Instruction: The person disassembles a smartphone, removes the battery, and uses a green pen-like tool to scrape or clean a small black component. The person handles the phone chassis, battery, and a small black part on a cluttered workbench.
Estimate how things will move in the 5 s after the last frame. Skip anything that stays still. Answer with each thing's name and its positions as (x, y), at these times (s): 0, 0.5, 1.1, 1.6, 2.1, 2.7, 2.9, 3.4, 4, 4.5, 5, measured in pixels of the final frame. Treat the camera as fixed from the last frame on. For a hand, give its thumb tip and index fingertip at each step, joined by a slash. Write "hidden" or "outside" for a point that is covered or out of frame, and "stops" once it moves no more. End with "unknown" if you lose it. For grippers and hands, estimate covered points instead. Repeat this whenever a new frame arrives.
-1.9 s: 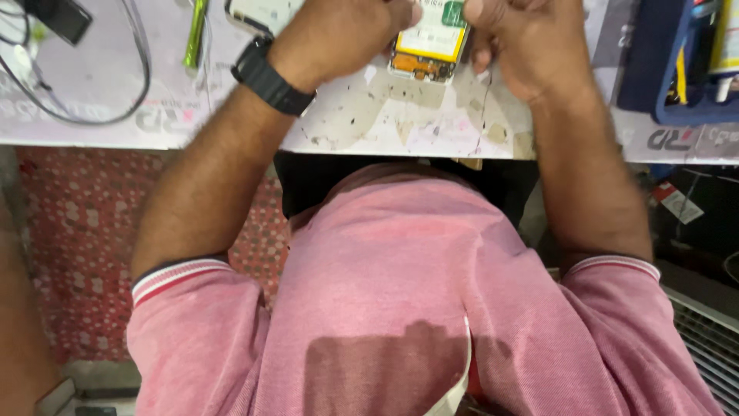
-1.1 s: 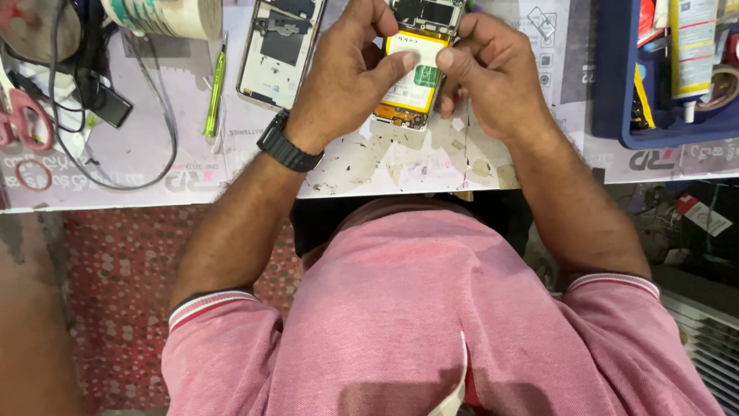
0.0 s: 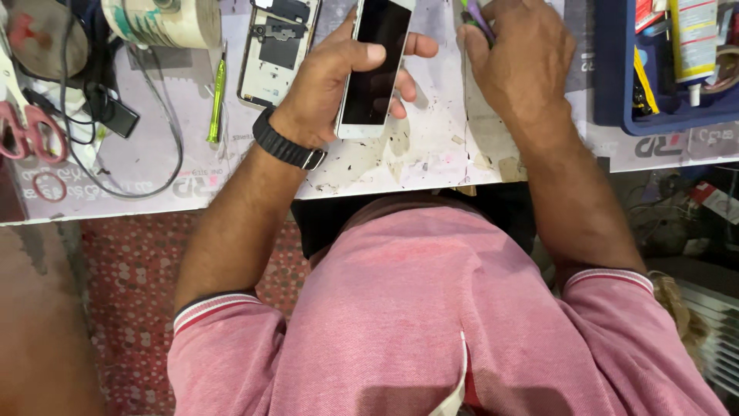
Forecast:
opened white smartphone with yellow battery: (375, 62) (387, 75) (377, 71) (352, 81) (357, 83) (364, 85) (368, 88) (403, 50) (379, 52) (374, 59) (372, 70)
green and purple toothbrush: (478, 20) (506, 1) (477, 33) (406, 122) (414, 116) (431, 127) (401, 152) (455, 154) (458, 138) (490, 82) (546, 59)
left hand: (376, 50)/(404, 3) (382, 89)/(427, 10) (376, 68)/(406, 26) (337, 22)/(383, 53) (345, 27)/(386, 53) (344, 30)/(391, 58) (344, 26)/(395, 58) (330, 1)/(383, 7) (361, 45)/outside (359, 43)/(365, 17) (366, 68)/(363, 33)
right hand: (471, 36)/(485, 20) (502, 16)/(508, 5) (479, 45)/(475, 28) (422, 120)/(422, 106) (428, 124)/(426, 110) (403, 141)/(419, 103) (388, 141)/(393, 108) (430, 106)/(436, 94) (425, 144)/(445, 118) (490, 109)/(502, 94) (539, 91)/(554, 58)

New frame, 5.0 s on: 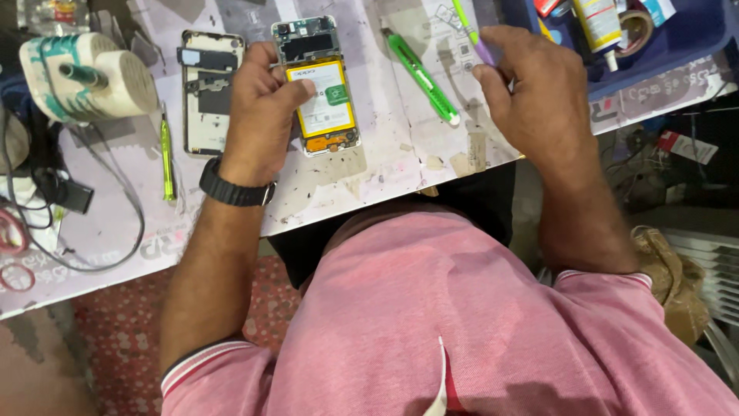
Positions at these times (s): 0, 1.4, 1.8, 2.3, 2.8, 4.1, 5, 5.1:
opened white smartphone with yellow battery: (316, 87) (314, 93) (320, 92) (332, 86) (335, 91) stops
green and purple toothbrush: (476, 42) hidden (428, 41) stops
left hand: (310, 86)/(299, 53) (307, 94)/(301, 61) (317, 94)/(311, 64) (312, 100)/(312, 66) (316, 104)/(321, 69) (324, 107)/(330, 67) (325, 111)/(334, 72) (325, 111)/(334, 72)
right hand: (478, 73)/(483, 40) (365, 73)/(372, 15) (340, 65)/(336, 1) (354, 49)/(341, 15) (360, 44)/(345, 21) (367, 42)/(353, 23) (364, 49)/(351, 25) (363, 49)/(351, 25)

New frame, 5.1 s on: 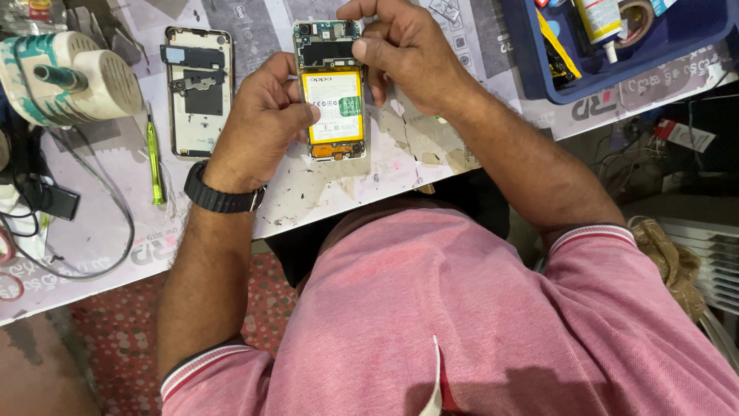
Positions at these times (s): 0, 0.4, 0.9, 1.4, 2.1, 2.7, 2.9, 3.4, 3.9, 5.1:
opened white smartphone with yellow battery: (330, 90) (330, 91) (330, 91) (331, 92) (333, 95) (334, 92) (334, 92) (334, 92) (345, 82) (339, 78)
left hand: (318, 110)/(325, 70) (317, 109)/(325, 70) (317, 111)/(325, 70) (319, 111)/(326, 71) (321, 114)/(327, 74) (321, 114)/(329, 73) (320, 113)/(329, 71) (321, 112)/(330, 70) (328, 104)/(335, 65) (324, 104)/(338, 57)
right hand: (355, 45)/(342, 21) (356, 46)/(342, 21) (356, 47)/(343, 21) (356, 49)/(343, 22) (355, 51)/(342, 24) (358, 50)/(345, 22) (358, 50)/(344, 22) (358, 49)/(344, 21) (382, 18)/(374, 28) (376, 35)/(360, 23)

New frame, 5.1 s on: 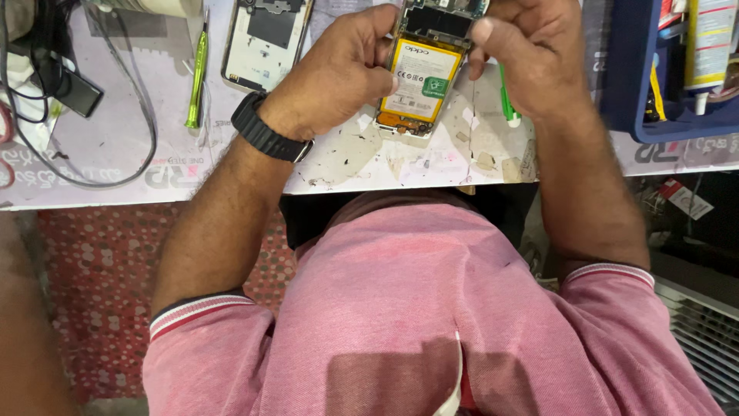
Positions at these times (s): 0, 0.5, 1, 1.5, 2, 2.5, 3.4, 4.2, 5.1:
opened white smartphone with yellow battery: (425, 64) (429, 62) (434, 69) (433, 67) (431, 64) (437, 70) (434, 71) (429, 84) (427, 83)
left hand: (399, 86)/(432, 41) (395, 89)/(429, 48) (397, 94)/(433, 59) (395, 93)/(432, 56) (398, 90)/(430, 55) (403, 101)/(426, 62) (397, 71)/(428, 61) (417, 66)/(429, 66) (414, 56)/(427, 68)
right hand: (480, 30)/(469, 12) (486, 41)/(477, 10) (477, 58)/(478, 10) (482, 53)/(478, 9) (481, 38)/(473, 3) (487, 36)/outside (478, 25)/(471, 12) (462, 30)/(451, 11) (460, 32)/(447, 5)

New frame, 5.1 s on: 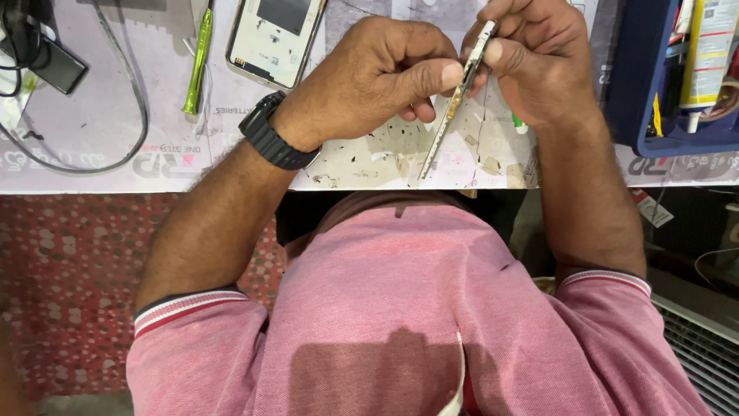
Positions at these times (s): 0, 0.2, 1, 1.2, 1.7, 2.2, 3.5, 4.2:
opened white smartphone with yellow battery: (458, 95) (456, 98) (474, 68) (472, 67) (468, 72) stops
left hand: (458, 71)/(461, 81) (457, 71)/(460, 80) (443, 81)/(465, 50) (442, 80)/(466, 45) (437, 78)/(457, 47) (435, 79)/(452, 54) (431, 86)/(450, 64) (432, 85)/(447, 63)
right hand: (493, 46)/(483, 18) (495, 44)/(486, 19) (532, 31)/(529, 4) (532, 38)/(529, 4) (524, 62)/outside (523, 65)/outside (526, 68)/(533, 15) (524, 67)/(530, 18)

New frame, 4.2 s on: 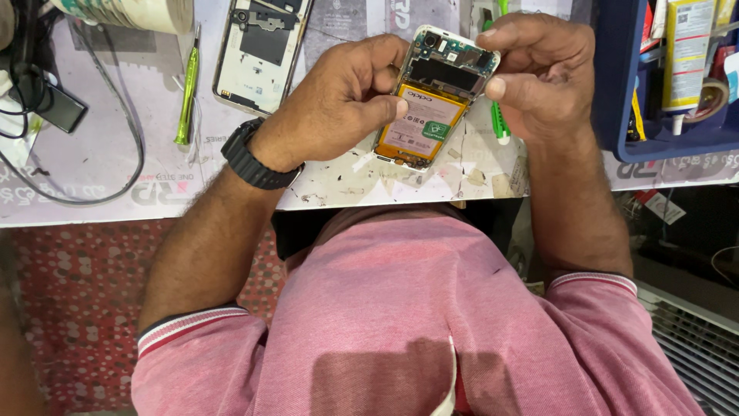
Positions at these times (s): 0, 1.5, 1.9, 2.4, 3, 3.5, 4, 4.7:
left hand: (404, 107)/(416, 87) (402, 106)/(415, 81) (404, 107)/(412, 83) (405, 105)/(422, 73) (402, 104)/(420, 75) (400, 103)/(418, 75) (400, 103)/(420, 73) (395, 104)/(414, 76)
right hand: (492, 87)/(493, 40) (490, 77)/(486, 32) (487, 78)/(481, 34) (482, 70)/(474, 32) (484, 76)/(483, 34) (484, 76)/(482, 35) (483, 78)/(480, 35) (484, 84)/(485, 38)

